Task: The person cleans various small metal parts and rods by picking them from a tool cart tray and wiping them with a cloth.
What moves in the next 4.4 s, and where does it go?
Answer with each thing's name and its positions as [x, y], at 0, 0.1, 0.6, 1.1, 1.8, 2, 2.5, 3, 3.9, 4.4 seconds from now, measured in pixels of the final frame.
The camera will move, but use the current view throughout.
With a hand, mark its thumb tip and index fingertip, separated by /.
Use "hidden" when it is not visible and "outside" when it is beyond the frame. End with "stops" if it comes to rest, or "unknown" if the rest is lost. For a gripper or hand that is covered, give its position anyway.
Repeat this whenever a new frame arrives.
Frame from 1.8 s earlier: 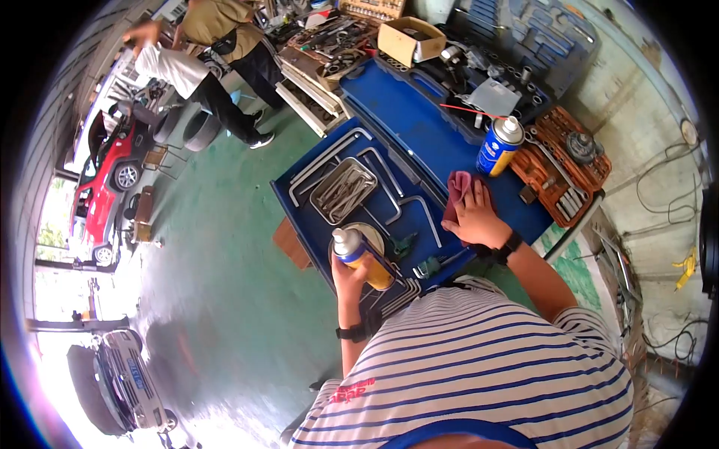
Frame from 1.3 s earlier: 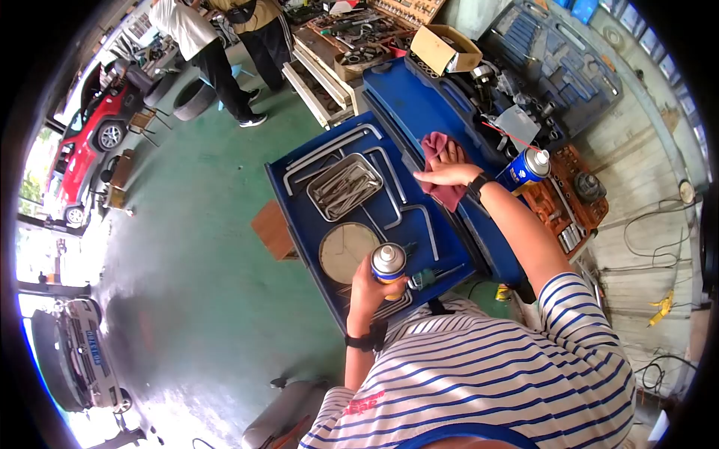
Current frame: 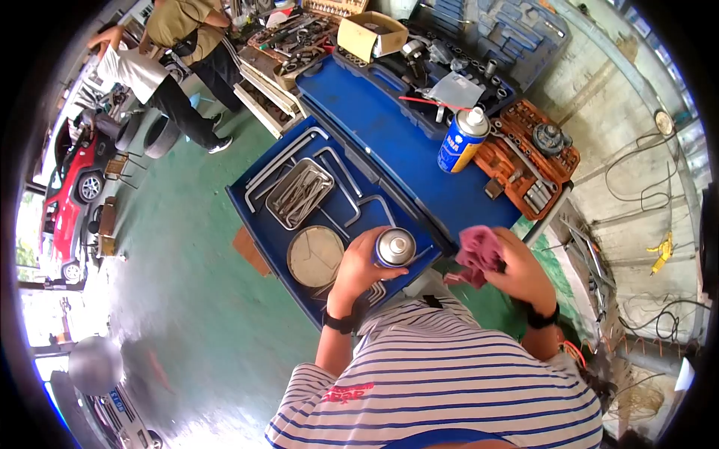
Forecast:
blue and yellow spray can: [393, 249] [397, 238] [447, 165] [452, 148] [428, 148] stops
maroon cloth: [477, 254] [505, 253] [519, 237] [513, 245] [514, 243] [517, 241] [517, 242] [520, 238] [540, 238] [532, 232]
small metal socket bit: hidden hidden hidden [513, 177] [513, 177] [513, 177] [513, 177] [507, 188] [496, 209] [501, 224]
left hand: [405, 269]/[388, 228] [413, 260]/[389, 221] [435, 176]/[396, 157] [451, 156]/[406, 138] [437, 175]/[387, 159] [454, 207]/[414, 190] [513, 238]/[509, 214] [525, 181]/[527, 166] [498, 199]/[512, 192] [517, 228]/[511, 217]
right hand: [489, 271]/[481, 239] [508, 273]/[507, 243] [524, 244]/[522, 233] [519, 248]/[518, 237] [520, 249]/[520, 238] [521, 248]/[521, 236] [518, 249]/[521, 239] [522, 248]/[525, 238] [542, 242]/[538, 232] [530, 243]/[529, 217]

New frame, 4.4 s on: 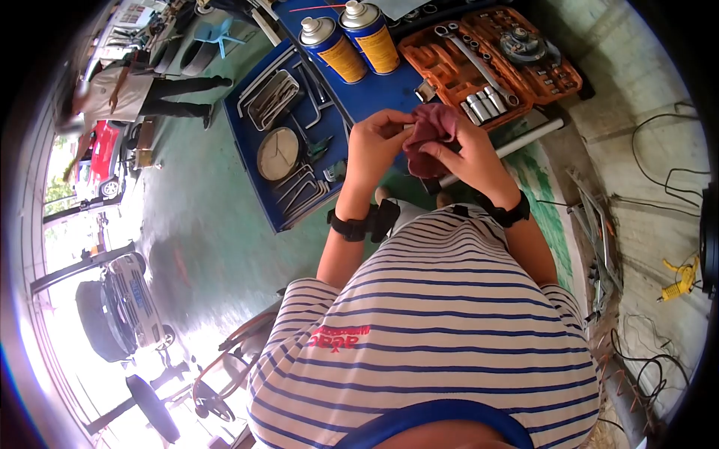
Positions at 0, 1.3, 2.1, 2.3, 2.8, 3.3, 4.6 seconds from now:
maroon cloth: [430, 137] [443, 140] [446, 147] [451, 138] [453, 139] [453, 155] [446, 159]
small metal socket bit: [409, 127] [426, 127] [433, 127] [439, 122] [436, 118] [442, 71] [455, 79]
left hand: [412, 130]/[411, 117] [416, 138]/[410, 114] [427, 135]/[420, 103] [426, 134]/[419, 111] [428, 124]/[421, 115] [451, 75]/[443, 65] [436, 170]/[434, 136]
right hand: [424, 150]/[428, 117] [433, 142]/[433, 122] [443, 128]/[432, 120] [445, 131]/[440, 112] [450, 127]/[446, 119] [451, 150]/[458, 149] [447, 151]/[442, 144]

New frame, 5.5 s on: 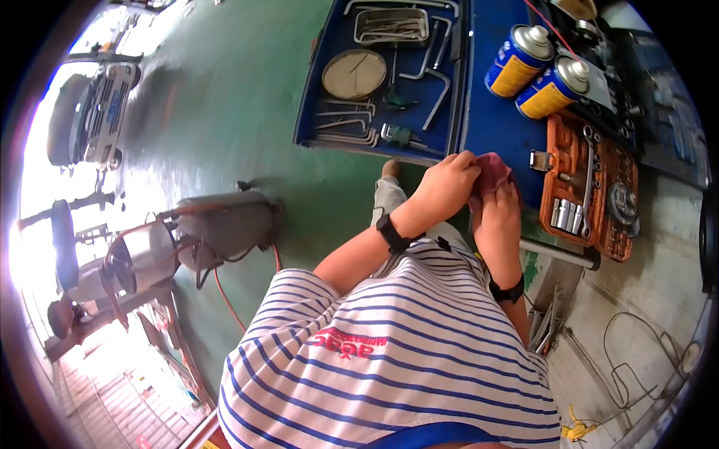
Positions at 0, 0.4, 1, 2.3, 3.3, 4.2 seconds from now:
maroon cloth: [490, 177] [404, 174] [350, 143] [250, 131] [272, 66] [262, 58]
metal hex key: hidden hidden hidden [327, 132] [247, 63] [253, 63]
left hand: [468, 183]/[476, 172] [380, 158]/[386, 154] [342, 147]/[346, 138] [246, 142]/[249, 139] [250, 59]/[255, 70] [241, 64]/[248, 69]
right hand: [476, 196]/[485, 167] [407, 181]/[409, 173] [360, 158]/[358, 142] [340, 135]/[342, 136] [275, 74]/[271, 66] [276, 71]/[272, 62]

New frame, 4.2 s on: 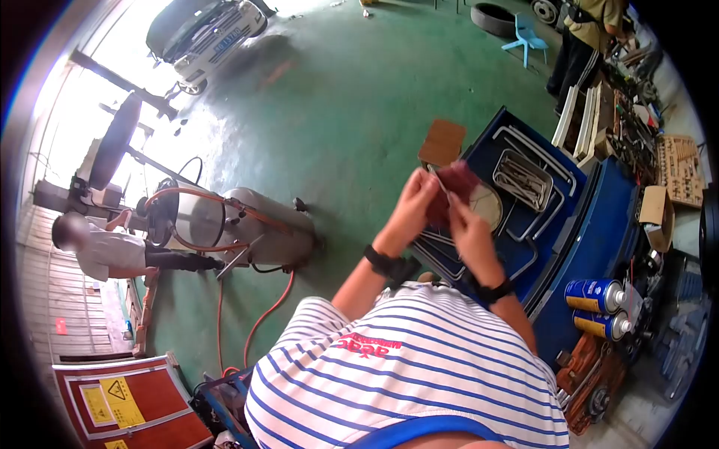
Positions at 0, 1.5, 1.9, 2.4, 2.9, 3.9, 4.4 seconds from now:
maroon cloth: [452, 189] [452, 221] [453, 252] [371, 249] [362, 271] [380, 272] [369, 286]
metal hex key: [439, 183] [431, 195] [462, 212] [457, 221] [426, 241] stops
left hand: [431, 177]/[432, 184] [439, 188]/[443, 196] [464, 244]/[455, 239] [371, 221]/[365, 230] [354, 245]/[351, 255] [391, 247]/[377, 252] [378, 259]/[371, 263]
right hand: [453, 208]/[453, 193] [486, 202]/[465, 185] [466, 199]/[446, 202] [463, 202]/[460, 207] [436, 253]/[438, 249] [434, 252]/[436, 249] [467, 219]/[473, 219]

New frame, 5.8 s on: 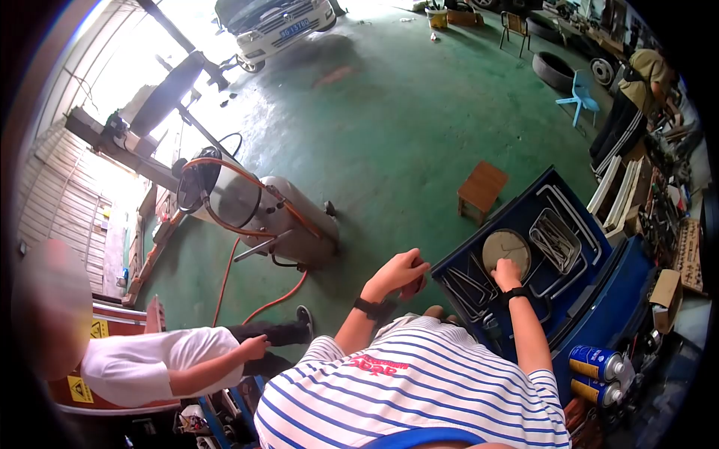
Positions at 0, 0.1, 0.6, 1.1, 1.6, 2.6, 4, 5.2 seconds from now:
maroon cloth: [413, 283] [412, 282] [408, 286] [428, 269] [489, 250] [495, 296] [491, 266] [499, 254]
thin metal hex key: hidden hidden [505, 257] [492, 238] [495, 242] [523, 259] [521, 269] [514, 250]
left hand: [428, 265]/[416, 267] [428, 265]/[415, 266] [423, 266]/[411, 268] [429, 244]/[423, 252] [488, 224]/[485, 228] [517, 280]/[510, 279] [491, 243]/[485, 246] [496, 240]/[490, 244]
right hand: [494, 273]/[498, 273] [495, 271]/[500, 270] [496, 273]/[501, 270] [503, 245]/[505, 243] [492, 252]/[493, 250] [516, 276]/[520, 274] [519, 268]/[521, 270] [500, 268]/[500, 264]

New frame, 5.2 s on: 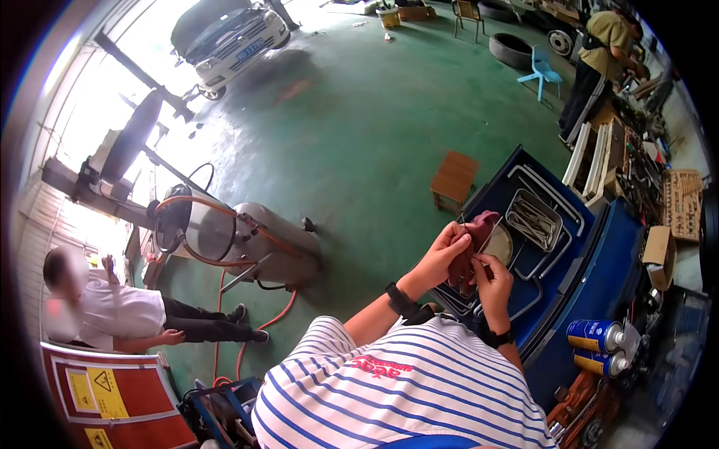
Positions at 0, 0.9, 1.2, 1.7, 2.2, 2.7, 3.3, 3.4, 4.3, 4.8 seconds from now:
maroon cloth: [471, 247] [471, 266] [473, 267] [475, 267] [455, 248] [457, 283] [468, 292] [466, 294] [447, 278] [458, 299]
thin metal hex key: [486, 240] [480, 253] [482, 252] [487, 254] [498, 265] [484, 278] [487, 278] [484, 276] [461, 295] hidden
left hand: [465, 234]/[460, 238] [471, 253]/[468, 257] [476, 257]/[474, 260] [477, 255]/[472, 259] [443, 221]/[438, 228] [469, 266]/[470, 239] [482, 287]/[484, 278] [481, 286]/[483, 279] [447, 248]/[461, 258] [473, 270]/[476, 269]
right hand: [475, 260]/[475, 257] [480, 263]/[480, 260] [483, 262]/[482, 260] [486, 262]/[486, 260] [494, 271]/[496, 269] [485, 281]/[486, 280] [492, 281]/[493, 279] [489, 279]/[490, 276] [479, 287]/[477, 284] [468, 285]/[470, 284]

